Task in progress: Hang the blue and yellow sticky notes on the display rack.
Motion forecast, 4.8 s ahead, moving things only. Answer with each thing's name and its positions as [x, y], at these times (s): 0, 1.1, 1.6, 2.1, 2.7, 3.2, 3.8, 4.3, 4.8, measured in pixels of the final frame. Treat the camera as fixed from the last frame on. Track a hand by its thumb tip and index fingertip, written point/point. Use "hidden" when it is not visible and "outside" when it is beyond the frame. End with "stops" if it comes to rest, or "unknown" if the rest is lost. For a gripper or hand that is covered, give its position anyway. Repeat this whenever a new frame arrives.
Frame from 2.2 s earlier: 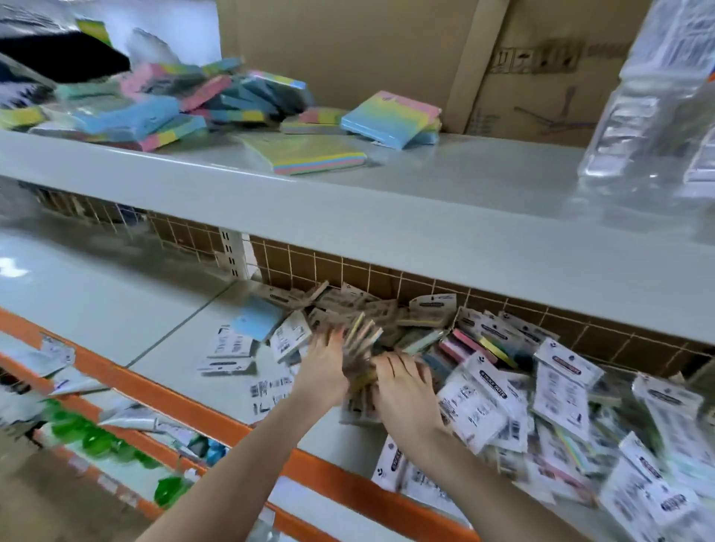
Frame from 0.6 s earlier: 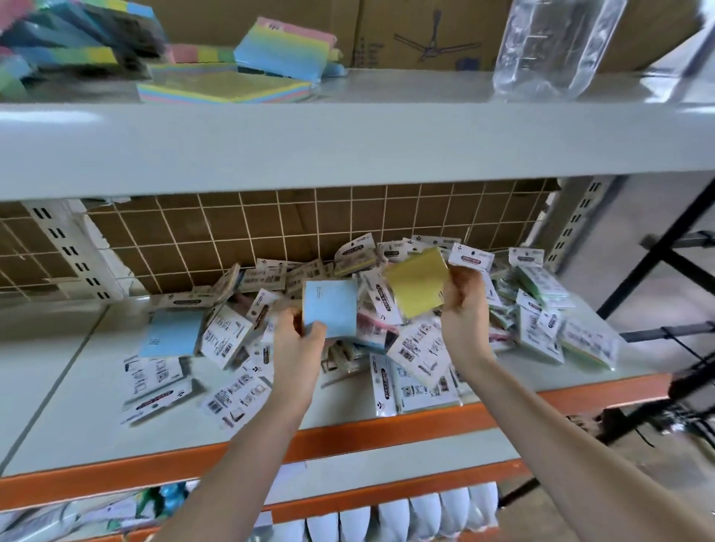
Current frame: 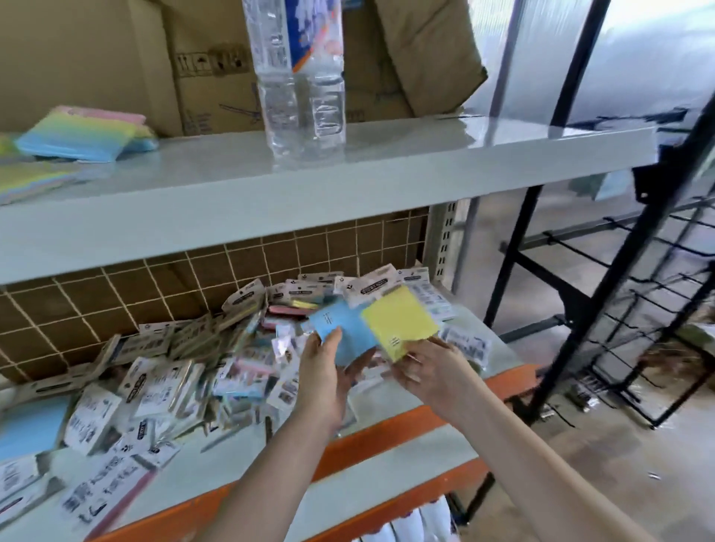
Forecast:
blue sticky note pack: [341, 327] outside outside outside outside outside [695, 161] [644, 152] [644, 152]
yellow sticky note pack: [393, 314] outside outside outside outside outside outside [658, 190] outside
left hand: [341, 329]/[343, 322] outside outside outside outside outside [699, 138]/[677, 137] [618, 154]/[614, 158] outside
right hand: [398, 349]/[404, 348] outside outside outside outside outside [710, 140]/[698, 149] [650, 151]/[650, 164] outside

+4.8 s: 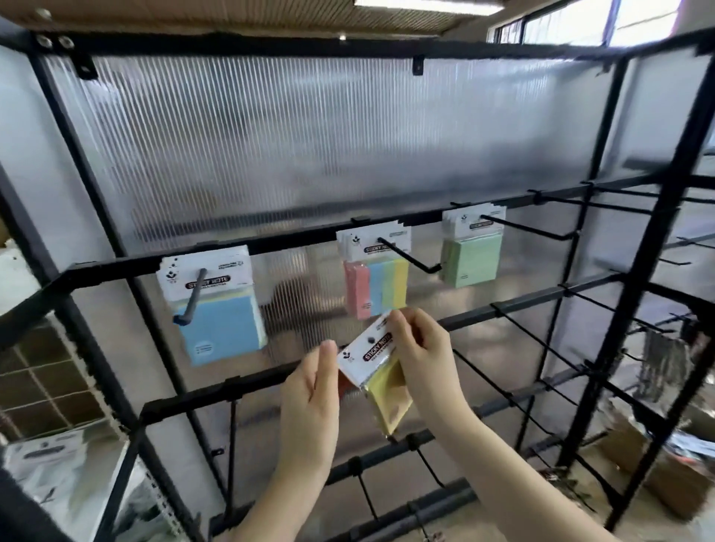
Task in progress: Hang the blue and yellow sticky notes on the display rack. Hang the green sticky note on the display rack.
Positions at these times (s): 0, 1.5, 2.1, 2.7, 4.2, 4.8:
yellow sticky note pack: [381, 372] outside [713, 178] [651, 196] hidden hidden
left hand: [330, 339]/[354, 371] [664, 201]/[655, 223] [595, 209]/[569, 210] [538, 218]/[520, 226] outside outside
right hand: [392, 312]/[388, 337] [683, 198]/[680, 218] [596, 217]/[595, 220] [553, 226]/[553, 231] outside outside

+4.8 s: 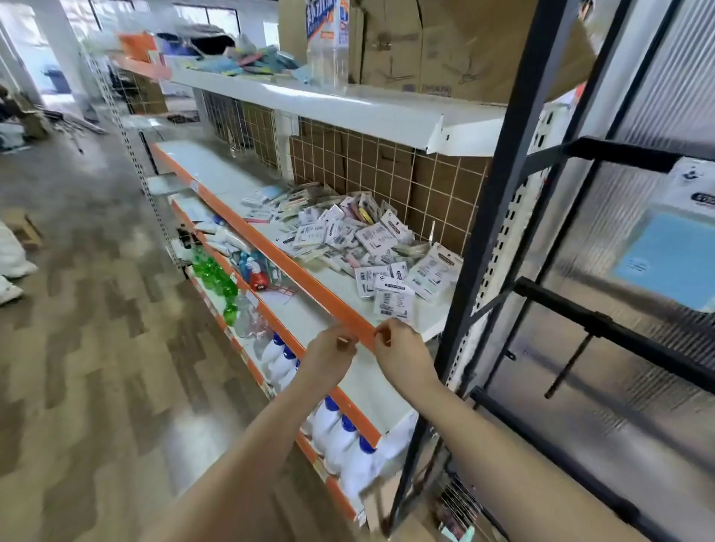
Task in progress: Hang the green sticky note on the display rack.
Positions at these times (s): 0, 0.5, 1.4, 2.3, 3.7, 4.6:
green sticky note pack: [377, 279] [377, 279] [374, 286] [363, 257] [446, 390] hidden
green sticky note pack: [393, 302] [393, 302] [395, 296] [413, 302] [500, 492] hidden
left hand: [342, 347]/[359, 343] [351, 302]/[358, 286] [361, 310]/[363, 280] [352, 241]/[370, 253] [445, 394]/[461, 385] unknown
right hand: [381, 335]/[379, 337] [375, 309]/[387, 297] [383, 303]/[385, 286] [399, 292]/[412, 282] [515, 461]/[517, 458] unknown

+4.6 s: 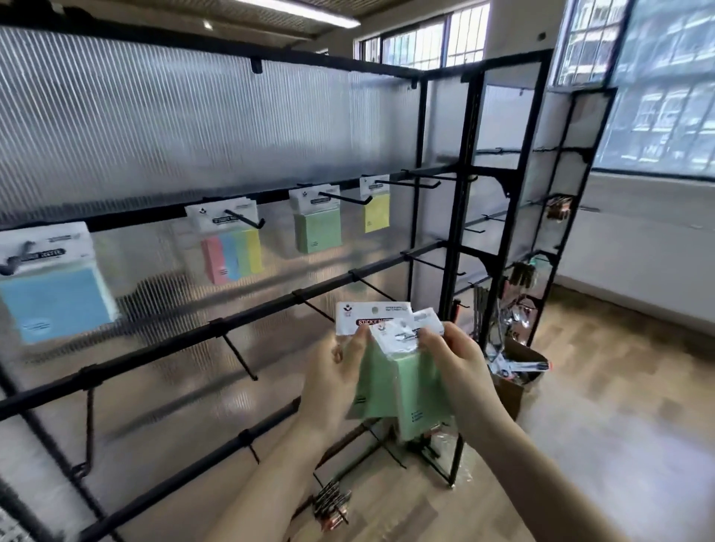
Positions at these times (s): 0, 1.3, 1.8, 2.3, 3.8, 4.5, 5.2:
green sticky note pack: [366, 360] [414, 217] [387, 229] [381, 221] [366, 188] [366, 188] hidden
green sticky note pack: [414, 374] [416, 231] [391, 236] [389, 228] [368, 241] [367, 229] [329, 224]
left hand: [371, 330]/[374, 336] [399, 192]/[398, 202] [364, 196]/[371, 207] [364, 194]/[369, 201] [356, 210]/[347, 236] [360, 198]/[362, 215] [325, 209]/[299, 214]
right hand: [418, 329]/[411, 340] [408, 198]/[405, 202] [380, 202]/[379, 204] [372, 198]/[379, 201] [366, 211]/[368, 218] [368, 203]/[380, 215] [341, 208]/[341, 203]

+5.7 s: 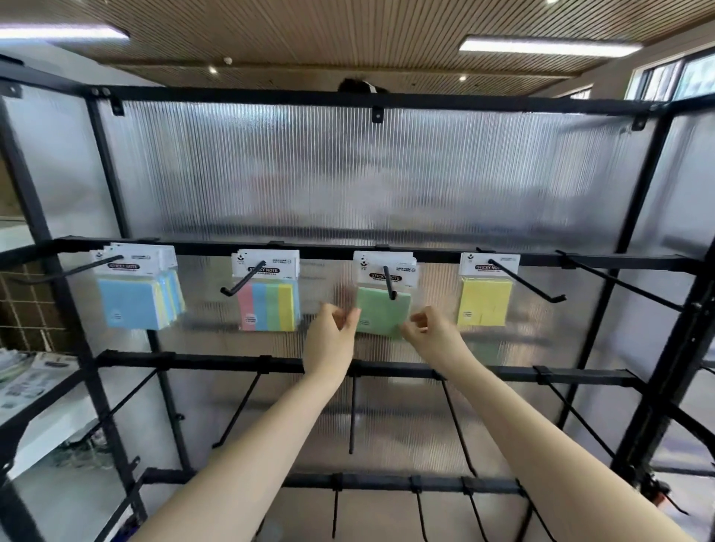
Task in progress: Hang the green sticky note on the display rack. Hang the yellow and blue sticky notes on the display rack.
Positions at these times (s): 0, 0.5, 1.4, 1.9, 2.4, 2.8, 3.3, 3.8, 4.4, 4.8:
left hand: [356, 306]/[345, 315] [297, 372]/[293, 396] outside outside outside outside outside outside outside outside
right hand: [399, 320]/[410, 319] [372, 375]/[374, 392] outside outside outside outside outside outside outside outside

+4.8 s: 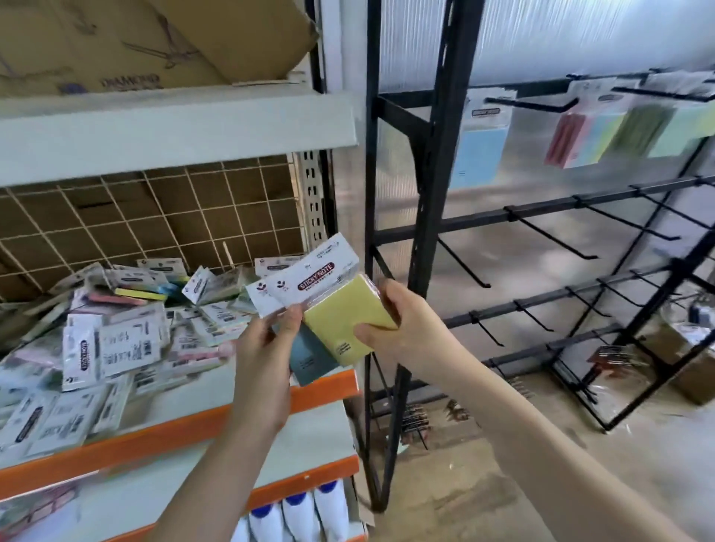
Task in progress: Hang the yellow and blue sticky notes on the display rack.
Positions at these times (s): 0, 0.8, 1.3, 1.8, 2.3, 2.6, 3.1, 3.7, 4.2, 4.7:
yellow sticky note pack: [344, 311] [712, 290] outside outside outside outside outside outside stops
blue sticky note pack: [297, 332] [683, 287] outside outside outside outside outside outside outside outside
left hand: [300, 306]/[306, 301] [696, 253]/[658, 285] outside outside outside outside outside outside/[704, 131] outside [714, 133]/[691, 142]
right hand: [348, 324]/[360, 301] outside outside outside outside outside outside outside [704, 151]/[690, 163] [705, 156]/[696, 151]

